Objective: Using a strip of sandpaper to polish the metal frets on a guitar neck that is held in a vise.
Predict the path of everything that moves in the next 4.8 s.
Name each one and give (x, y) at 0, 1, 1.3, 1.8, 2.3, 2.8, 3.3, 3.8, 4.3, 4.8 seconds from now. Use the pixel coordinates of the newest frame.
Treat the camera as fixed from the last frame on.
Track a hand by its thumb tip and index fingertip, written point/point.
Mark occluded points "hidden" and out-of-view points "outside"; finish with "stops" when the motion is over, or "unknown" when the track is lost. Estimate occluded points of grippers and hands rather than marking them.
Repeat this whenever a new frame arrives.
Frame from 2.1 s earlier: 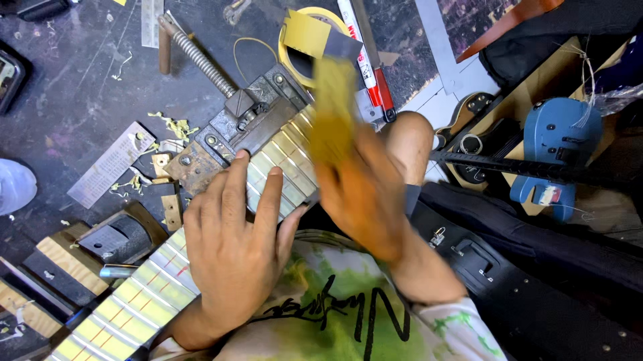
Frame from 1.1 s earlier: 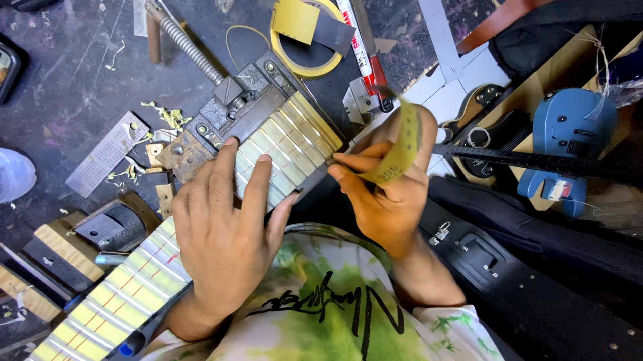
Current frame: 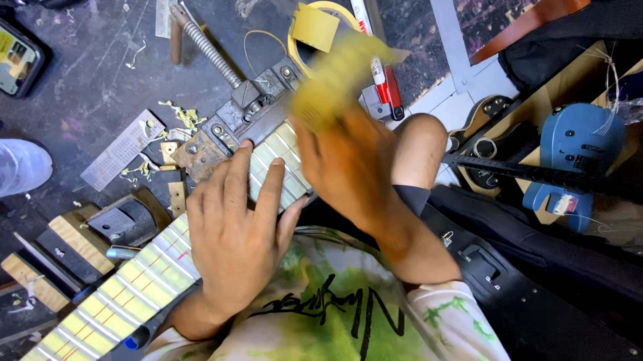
curled yellow-backed sandpaper strip: (337, 80) (461, 190) (462, 193) (449, 196) (449, 228) (435, 236) (462, 261) (467, 257) (404, 231) (424, 197)
left hand: (307, 199)/(276, 165) (310, 196)/(273, 163) (310, 193)/(272, 163) (311, 198)/(279, 176) (375, 272)/(366, 246) (368, 265)/(361, 251) (358, 290)/(376, 250) (370, 254)/(376, 234) (362, 256)/(369, 235) (374, 278)/(384, 253)
right hand: (300, 111)/(312, 121) (399, 201)/(405, 194) (401, 207)/(403, 202) (392, 213)/(395, 207) (370, 241)/(377, 235) (359, 248)/(365, 252) (359, 262)/(372, 257) (384, 239)/(385, 240) (434, 297)/(416, 244) (404, 307)/(395, 255)

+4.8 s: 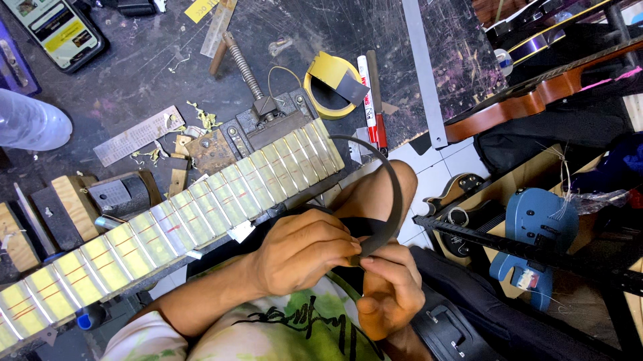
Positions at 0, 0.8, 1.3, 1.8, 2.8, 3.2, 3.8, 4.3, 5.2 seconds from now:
curled yellow-backed sandpaper strip: (395, 206) (394, 210) (400, 199) (420, 252) (447, 278) (408, 261) (444, 254) (410, 186) (348, 126)
left hand: (345, 263)/(356, 246) (336, 275)/(355, 260) (339, 275)/(357, 254) (349, 276)/(363, 270) (338, 265)/(352, 262) (344, 275)/(347, 277) (318, 243)/(318, 238) (281, 189)/(278, 180) (295, 185)/(286, 169)
right hand: (367, 303)/(365, 261) (360, 307)/(364, 276) (357, 309)/(368, 270) (355, 280)/(363, 270) (365, 256)/(360, 264) (357, 265)/(356, 269) (354, 245)/(362, 244) (340, 181)/(348, 181) (305, 142)/(323, 142)

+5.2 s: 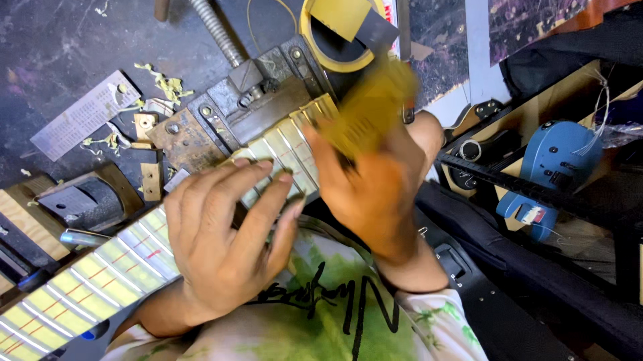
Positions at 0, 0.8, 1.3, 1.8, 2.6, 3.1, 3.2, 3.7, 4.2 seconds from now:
curled yellow-backed sandpaper strip: (370, 108) (402, 164) (395, 153) (374, 136) (386, 165) (453, 234) (481, 236) (439, 204) (413, 171)
left hand: (299, 201)/(285, 179) (318, 194)/(286, 158) (317, 194)/(282, 158) (315, 196)/(277, 155) (318, 198)/(276, 155) (323, 197)/(275, 150) (322, 195)/(274, 148) (319, 199)/(274, 152) (317, 198)/(276, 157)
right hand: (309, 131)/(334, 135) (333, 165)/(347, 168) (328, 157)/(340, 157) (319, 141)/(331, 140) (331, 162)/(341, 169) (374, 214)/(384, 216) (378, 216)/(389, 216) (354, 208)/(370, 206) (345, 179)/(348, 175)

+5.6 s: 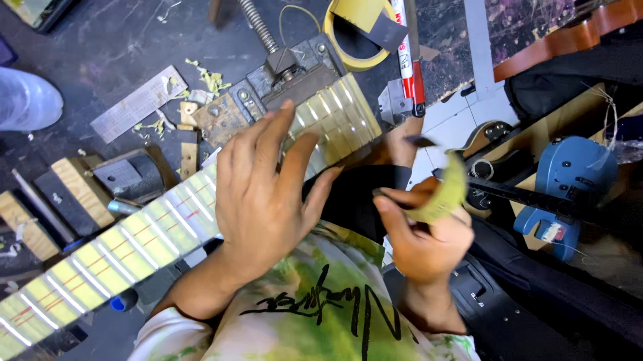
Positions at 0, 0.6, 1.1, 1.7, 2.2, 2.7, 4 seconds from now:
curled yellow-backed sandpaper strip: (448, 191) hidden hidden hidden hidden hidden (423, 224)
left hand: (332, 163)/(313, 137) (324, 169)/(302, 146) (323, 171)/(300, 156) (322, 171)/(299, 155) (319, 173)/(297, 157) (318, 180)/(296, 161) (359, 275)/(375, 269)

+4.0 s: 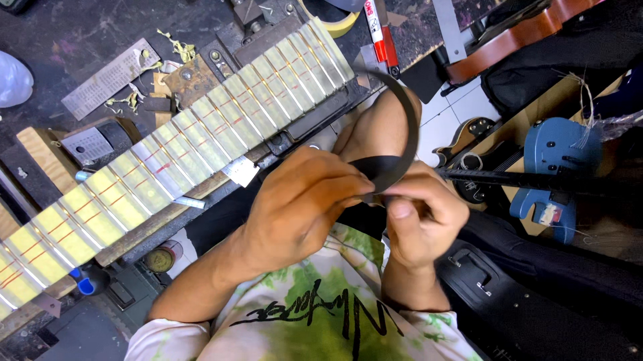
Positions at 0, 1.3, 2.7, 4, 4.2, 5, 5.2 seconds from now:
curled yellow-backed sandpaper strip: (410, 138) (418, 121) (388, 164) (410, 205) (449, 299) (450, 104) (433, 99)
left hand: (348, 194)/(365, 186) (343, 208)/(357, 204) (340, 211)/(347, 204) (338, 231)/(344, 225) (341, 227)/(334, 231) (288, 152)/(240, 75) (275, 155)/(243, 78)
right hand: (398, 203)/(387, 193) (374, 220)/(346, 176) (375, 249)/(365, 216) (350, 217)/(351, 221) (354, 224)/(348, 223) (348, 112)/(356, 100) (342, 105)/(347, 100)

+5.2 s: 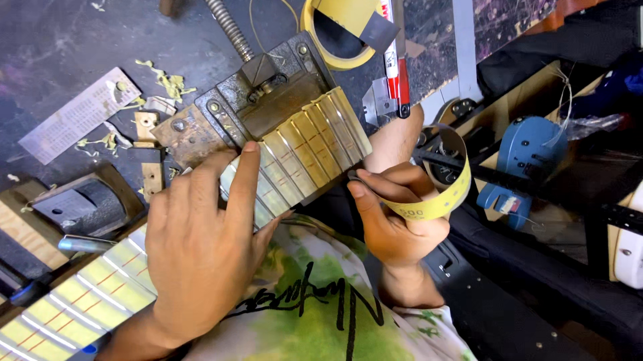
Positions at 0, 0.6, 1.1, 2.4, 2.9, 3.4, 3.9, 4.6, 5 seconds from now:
curled yellow-backed sandpaper strip: (450, 198) (426, 183) (386, 120) (427, 181) (420, 185) (422, 186) (424, 194) (357, 87) (414, 187)
right hand: (355, 178)/(362, 176) (338, 163)/(345, 163) (309, 137)/(327, 129) (339, 171)/(349, 165) (340, 170)/(350, 165) (340, 173)/(350, 169) (346, 172)/(353, 170) (303, 113)/(318, 98) (341, 177)/(353, 176)

